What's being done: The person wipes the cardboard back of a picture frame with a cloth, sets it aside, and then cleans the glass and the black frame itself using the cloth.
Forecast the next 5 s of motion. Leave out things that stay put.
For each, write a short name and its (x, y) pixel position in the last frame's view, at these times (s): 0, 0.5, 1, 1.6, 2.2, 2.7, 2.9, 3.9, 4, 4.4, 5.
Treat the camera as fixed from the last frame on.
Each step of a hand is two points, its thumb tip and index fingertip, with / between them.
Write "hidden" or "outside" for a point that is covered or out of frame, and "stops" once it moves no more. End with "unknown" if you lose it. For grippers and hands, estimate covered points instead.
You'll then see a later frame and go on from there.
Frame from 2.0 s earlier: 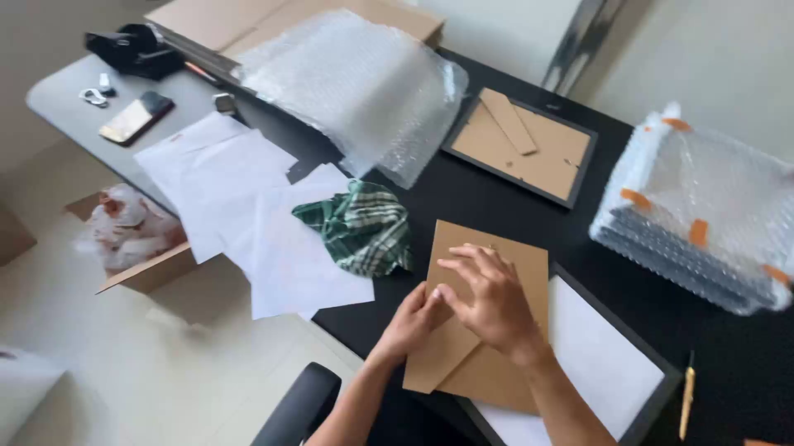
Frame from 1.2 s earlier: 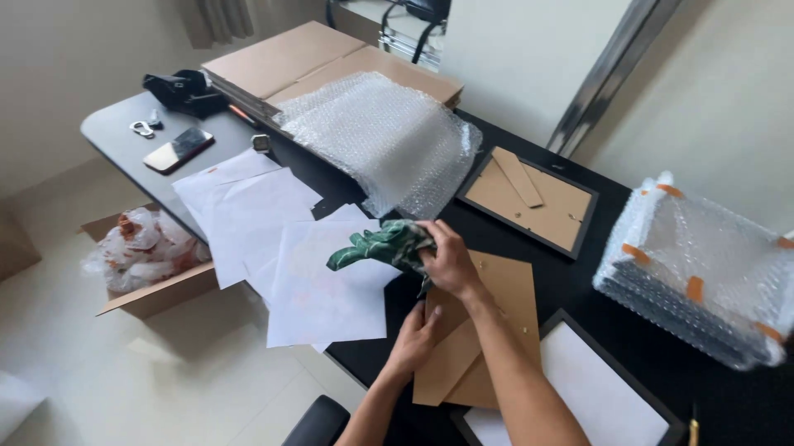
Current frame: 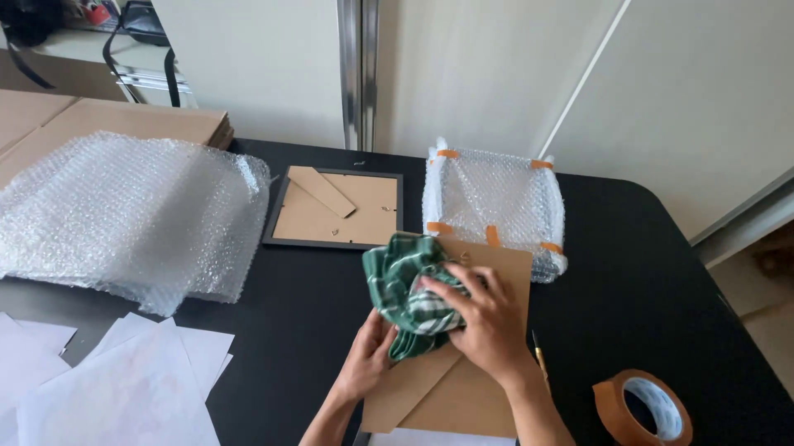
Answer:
green plaid cloth: (412, 292) (408, 296) (450, 261) (476, 261) (454, 374) (405, 324) (393, 372) (410, 370) (424, 367) (391, 324) (516, 284)
brown cardboard frame backing: (449, 337) (456, 338) (452, 333) (432, 317) (383, 274) (417, 288) (402, 269) (380, 264) (379, 266) (405, 272) (406, 273)
left hand: (399, 324)/(402, 296) (415, 346)/(416, 308) (401, 319)/(409, 307) (381, 308)/(389, 298) (336, 294)/(336, 279) (370, 307)/(375, 290) (354, 303)/(356, 286) (331, 301)/(331, 286) (332, 302)/(330, 284) (354, 312)/(336, 297) (345, 297)/(345, 277)
right hand: (455, 314)/(428, 277) (434, 328)/(424, 281) (477, 296)/(473, 255) (498, 305)/(489, 258) (485, 382)/(465, 365) (409, 369)/(406, 319) (414, 400)/(393, 365) (427, 408)/(414, 366) (436, 401)/(425, 350) (413, 366)/(396, 326) (526, 266)/(522, 272)

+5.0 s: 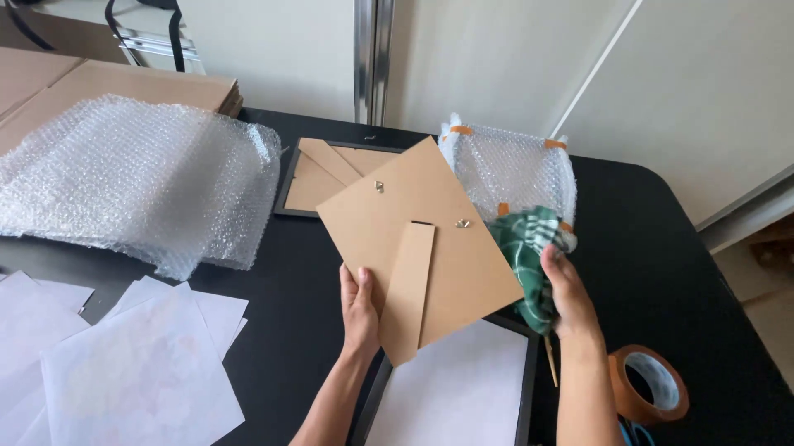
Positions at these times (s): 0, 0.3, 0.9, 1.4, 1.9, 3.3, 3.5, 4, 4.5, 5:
green plaid cloth: (528, 258) (539, 277) (411, 328) (497, 257) (393, 304) (414, 346) (480, 296) (404, 346) (509, 269) (382, 270)
brown cardboard frame backing: (419, 245) (437, 251) (410, 261) (436, 281) (456, 302) (433, 272) (426, 276) (429, 269) (433, 288) (442, 271)
left hand: (359, 266)/(359, 248) (377, 274)/(382, 256) (359, 295)/(427, 291) (369, 280)/(409, 262) (416, 322)/(424, 303) (342, 275)/(399, 265) (345, 272)/(392, 257) (355, 270)/(389, 262) (373, 258)/(391, 272) (372, 278)/(386, 281)
right hand: (539, 241)/(533, 248) (509, 308)/(547, 318) (450, 377)/(420, 332) (516, 294)/(510, 255) (405, 334)/(397, 297) (441, 364)/(420, 350) (500, 329)/(492, 303) (421, 366)/(411, 342) (534, 304)/(521, 270) (408, 297)/(381, 263)

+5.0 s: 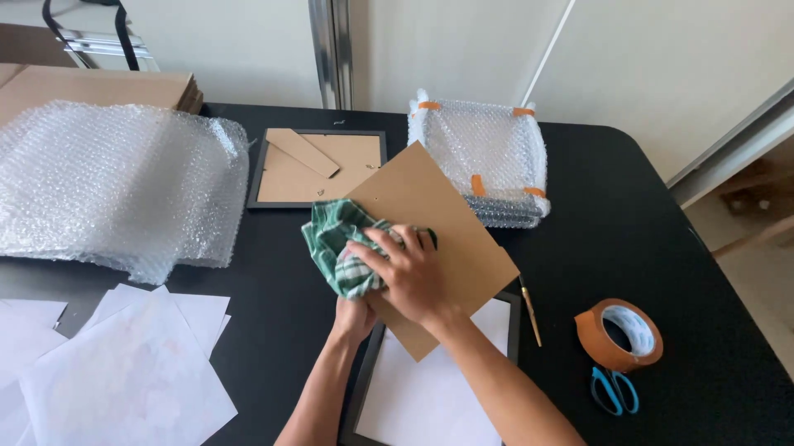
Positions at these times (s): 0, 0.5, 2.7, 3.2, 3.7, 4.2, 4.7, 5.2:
green plaid cloth: (347, 248) (495, 199) (492, 296) (492, 296) (492, 296) (492, 296) (459, 300) (530, 272)
brown cardboard frame backing: (418, 248) (402, 257) (663, 277) (626, 272) stops
roll of brown packing tape: (619, 334) (619, 334) (619, 334) (619, 334) (634, 352) (681, 395) stops
left hand: (349, 261)/(365, 263) (326, 245)/(352, 253) unknown
right hand: (383, 275)/(351, 243) (509, 203)/(515, 182) (713, 315)/(716, 312) (680, 302)/(690, 294) (670, 348)/(663, 328) (687, 356)/(690, 332) (485, 313)/(463, 280) (551, 308)/(551, 263)

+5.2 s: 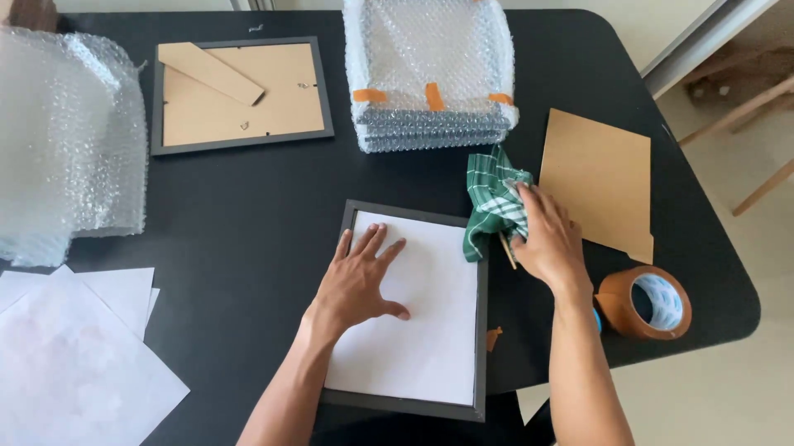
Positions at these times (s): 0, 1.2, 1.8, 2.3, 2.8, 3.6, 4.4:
green plaid cloth: (496, 202) (489, 224) (489, 224) hidden hidden (530, 209) (523, 216)
white paper sheet: (407, 307) (385, 289) (248, 329) (63, 379) (73, 387) stops
clear glass pane: hidden (402, 365) (402, 365) (402, 365) (402, 365) (402, 365) (403, 321)
black picture frame: (407, 308) (407, 308) (407, 308) (407, 308) (407, 308) (419, 323) (397, 310)
left hand: (409, 321)/(405, 243) (360, 259)/(357, 218) (135, 400)/(95, 371) outside (36, 374)/(23, 387) (354, 322)/(335, 312) (327, 304)/(345, 305)
right hand: (520, 235)/(519, 186) (430, 251)/(458, 198) (298, 271)/(292, 266) unknown

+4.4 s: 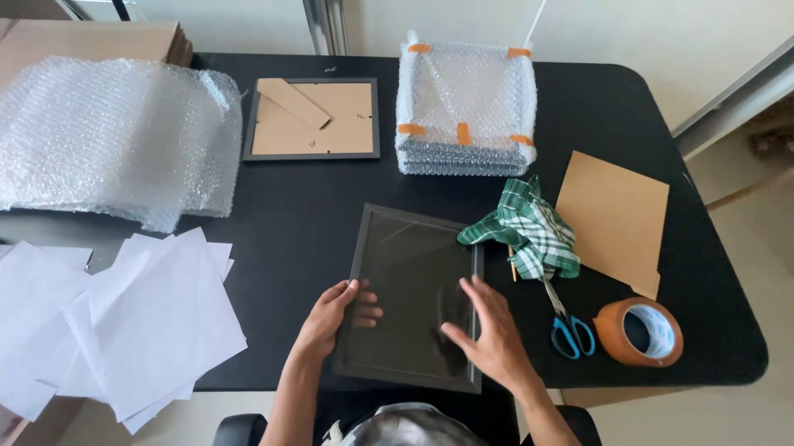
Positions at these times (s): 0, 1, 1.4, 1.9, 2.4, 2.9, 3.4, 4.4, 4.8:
green plaid cloth: (527, 230) (527, 230) (527, 230) (527, 230) (511, 218) (373, 247) (479, 154) (391, 246) (366, 216)
clear glass pane: (412, 299) (423, 327) (423, 294) (434, 268) (411, 234) (384, 235) (405, 250) (420, 252) (420, 254)
left hand: (356, 282)/(370, 287) (354, 283)/(356, 279) (365, 288)/(352, 281) (357, 224)/(393, 220) (349, 211)/(380, 204) (315, 214)/(362, 206) (334, 229)/(380, 225) (368, 241)/(399, 240) (377, 247)/(402, 239)
right hand: (445, 330)/(460, 284) (406, 384)/(381, 379) (413, 363)/(386, 359) (426, 309)/(394, 315) (508, 240)/(530, 204) (435, 266)/(395, 246) (500, 156)/(497, 134) (401, 253)/(383, 230) (370, 224)/(363, 196)

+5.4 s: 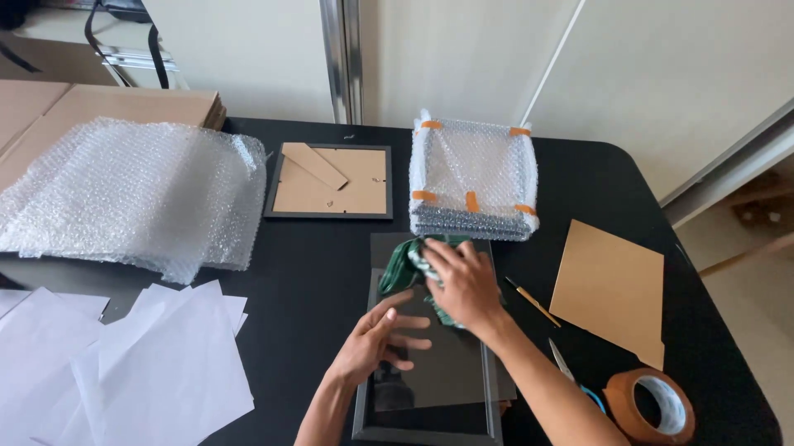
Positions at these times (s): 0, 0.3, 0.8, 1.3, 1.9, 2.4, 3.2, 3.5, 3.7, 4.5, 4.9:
green plaid cloth: (419, 273) (432, 263) (451, 246) (433, 267) (434, 252) (450, 265) (394, 286) (388, 268) (394, 302) (363, 337) (403, 327)
clear glass pane: (437, 317) (441, 318) (437, 314) (436, 318) (441, 311) (421, 296) (428, 293) (429, 293) (425, 283) (358, 302) (304, 319)
left hand: (395, 307)/(415, 295) (395, 301)/(416, 288) (388, 299)/(412, 286) (381, 301)/(410, 291) (374, 291)/(411, 284) (350, 277)/(391, 269) (343, 278)/(408, 282) (340, 276)/(402, 268) (322, 272)/(397, 263) (287, 304)/(333, 290) (227, 330)/(282, 303)
right hand: (432, 273)/(425, 248) (432, 267)/(433, 244) (454, 254)/(449, 222) (432, 266)/(431, 244) (433, 259)/(431, 232) (450, 269)/(441, 244) (394, 299)/(381, 271) (391, 273)/(383, 248) (389, 317)/(374, 290) (370, 344)/(350, 315) (404, 332)/(386, 304)

